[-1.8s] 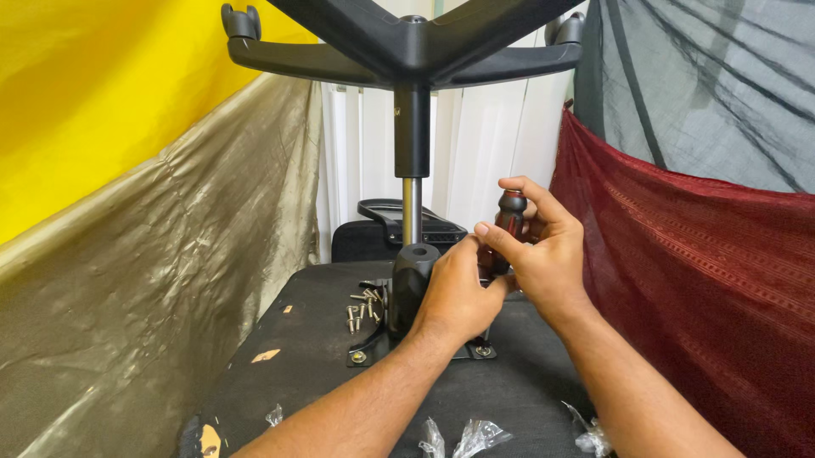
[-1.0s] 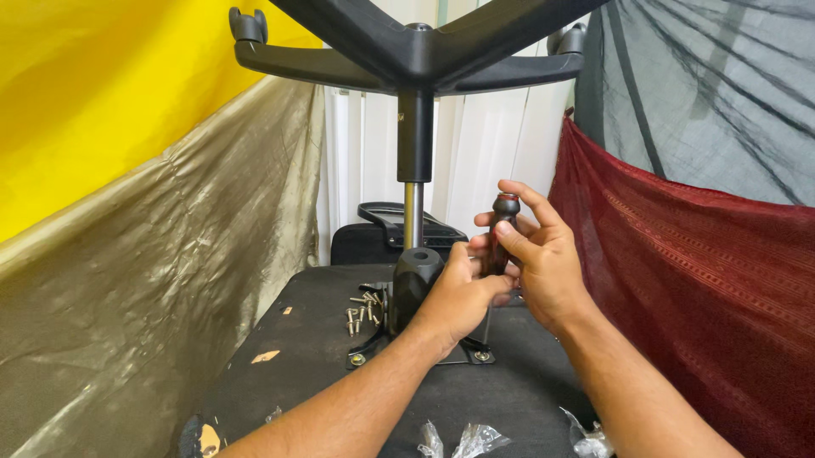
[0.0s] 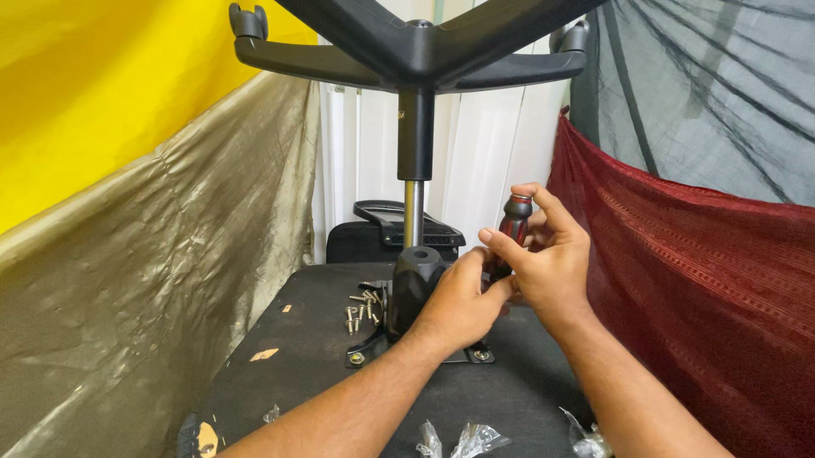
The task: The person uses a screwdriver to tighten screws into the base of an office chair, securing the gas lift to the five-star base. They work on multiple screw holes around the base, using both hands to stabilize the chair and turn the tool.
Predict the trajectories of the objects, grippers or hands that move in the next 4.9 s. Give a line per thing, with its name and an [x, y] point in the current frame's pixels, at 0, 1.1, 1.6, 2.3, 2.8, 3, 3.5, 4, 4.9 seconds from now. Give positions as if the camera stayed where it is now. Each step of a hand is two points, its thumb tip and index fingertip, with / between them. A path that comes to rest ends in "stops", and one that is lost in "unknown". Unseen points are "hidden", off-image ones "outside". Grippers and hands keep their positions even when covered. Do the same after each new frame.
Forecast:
left hand: [515, 281]/[504, 266] [521, 285]/[509, 264] [504, 269]/[502, 252] [509, 270]/[496, 256] [500, 269]/[488, 256] [495, 268]/[491, 250] [506, 276]/[492, 247] [501, 279]/[489, 255] [506, 275]/[474, 245]
right hand: [485, 236]/[511, 190] [495, 229]/[515, 190] [497, 235]/[518, 176] [481, 230]/[500, 190] [481, 226]/[516, 193] [493, 222]/[501, 188] stops

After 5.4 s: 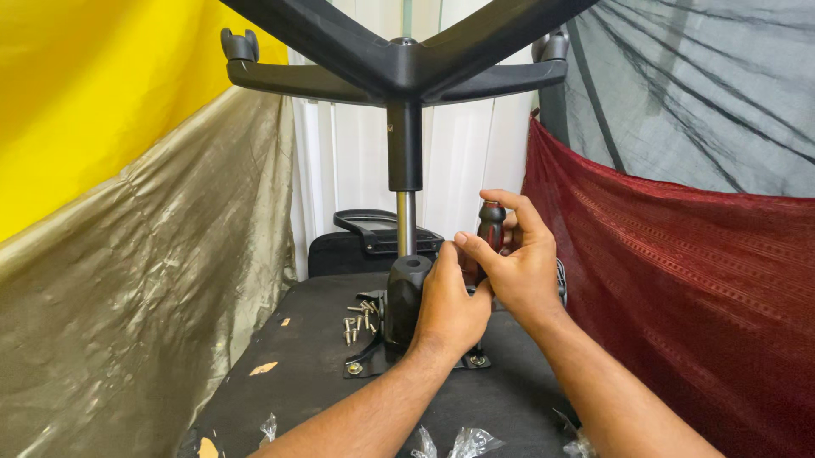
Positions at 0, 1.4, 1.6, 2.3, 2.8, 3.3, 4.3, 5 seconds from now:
left hand: [491, 276]/[470, 260] [497, 274]/[471, 240] [500, 276]/[476, 222] [499, 282]/[468, 242] [498, 279]/[466, 247] [489, 272]/[473, 260] stops
right hand: [461, 239]/[481, 200] [481, 227]/[481, 190] [488, 230]/[485, 193] [487, 221]/[494, 193] [470, 234]/[479, 187] [471, 225]/[480, 193] [464, 214]/[472, 192] [463, 227]/[491, 200]

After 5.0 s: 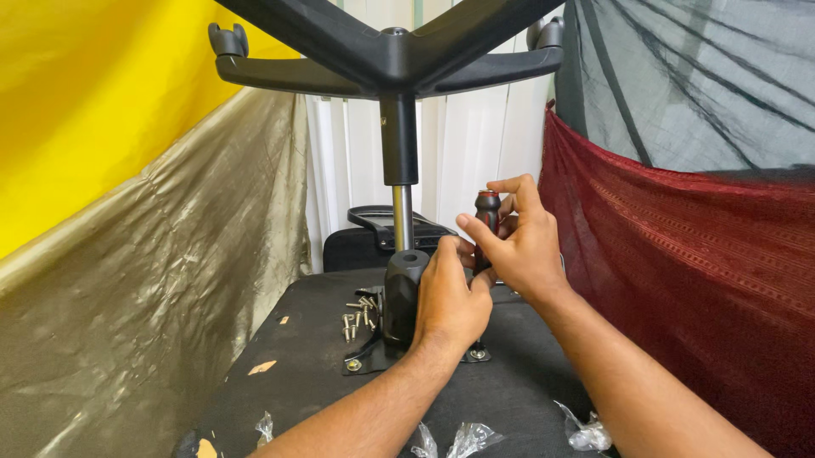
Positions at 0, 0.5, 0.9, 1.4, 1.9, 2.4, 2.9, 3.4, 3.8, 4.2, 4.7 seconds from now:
left hand: [491, 271]/[470, 256] [472, 279]/[473, 252] [492, 287]/[485, 253] [497, 275]/[479, 260] [490, 274]/[476, 253] [488, 278]/[467, 261] [487, 265]/[472, 268] [485, 269]/[472, 272] [495, 272]/[475, 275] [493, 274]/[469, 270] [489, 272]/[486, 267]
right hand: [466, 223]/[494, 195] [475, 231]/[502, 194] [484, 222]/[487, 180] [470, 225]/[482, 187] [487, 218]/[483, 183] [458, 231]/[478, 193] [471, 221]/[470, 191] [468, 232]/[456, 190] [465, 236]/[470, 189] [459, 234]/[470, 191] [488, 213]/[467, 185]

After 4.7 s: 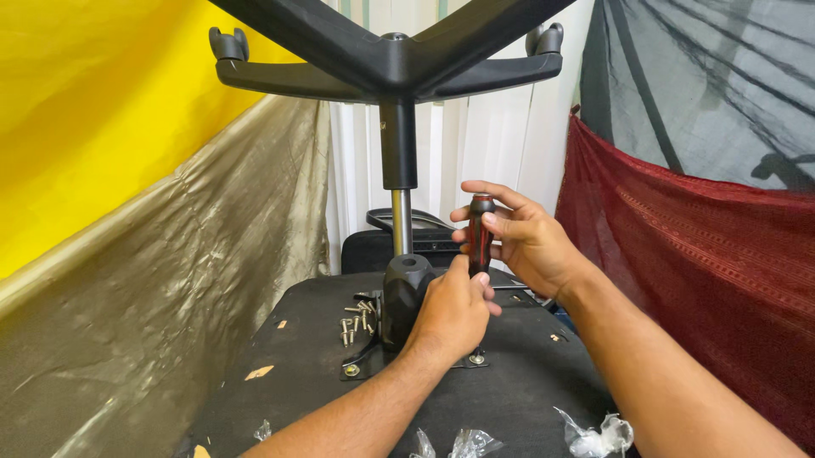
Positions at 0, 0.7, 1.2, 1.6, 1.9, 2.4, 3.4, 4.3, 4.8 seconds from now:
left hand: [485, 275]/[484, 270] [490, 278]/[466, 267] [478, 275]/[485, 270] [474, 273]/[483, 264] [482, 279]/[483, 278] [482, 275]/[474, 261] [494, 268]/[487, 263] [481, 271]/[470, 254] [484, 270]/[461, 241]
right hand: [484, 215]/[465, 186] [451, 224]/[461, 196] [478, 221]/[460, 189] [477, 225]/[476, 189] [443, 235]/[458, 192] [460, 223]/[457, 191] [455, 226]/[464, 199] [459, 216]/[453, 198] [457, 234]/[449, 193]

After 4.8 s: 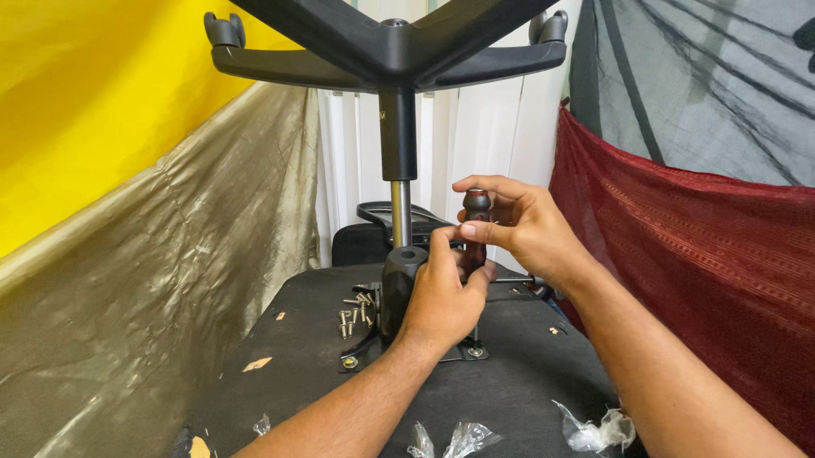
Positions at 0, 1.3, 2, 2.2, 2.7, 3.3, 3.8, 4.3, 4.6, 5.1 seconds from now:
left hand: [487, 266]/[464, 238] [472, 264]/[453, 234] [468, 270]/[467, 247] [485, 275]/[470, 255] [477, 272]/[450, 240] [464, 274]/[453, 239] [483, 273]/[470, 252] [471, 274]/[462, 254] [475, 276]/[463, 255] [462, 274]/[469, 262]
right hand: [462, 230]/[453, 189] [469, 221]/[463, 181] [454, 227]/[473, 187] [450, 225]/[472, 186] [474, 227]/[460, 187] [456, 232]/[456, 189] [464, 225]/[476, 193] [472, 231]/[458, 189] stops

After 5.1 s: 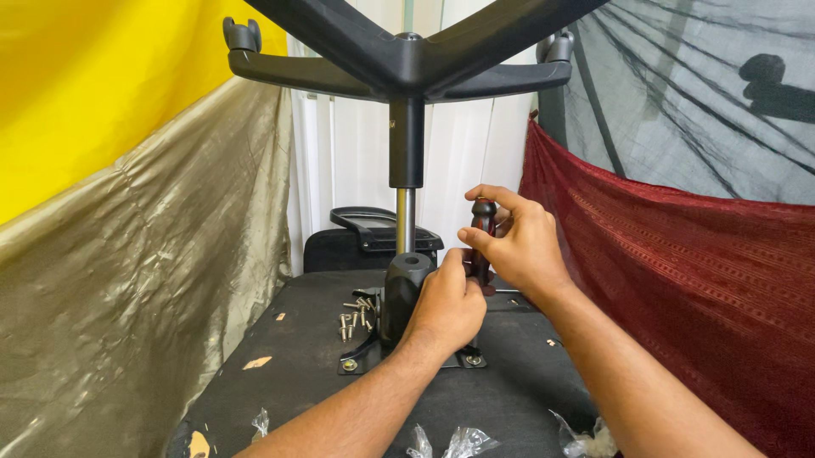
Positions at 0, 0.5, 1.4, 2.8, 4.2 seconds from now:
left hand: [471, 276]/[476, 265] [480, 277]/[476, 259] [480, 291]/[474, 271] [474, 323]/[490, 298] [476, 326]/[493, 308]
right hand: [463, 235]/[469, 198] [474, 234]/[456, 186] [466, 241]/[472, 201] [464, 243]/[474, 194] [470, 248]/[481, 196]

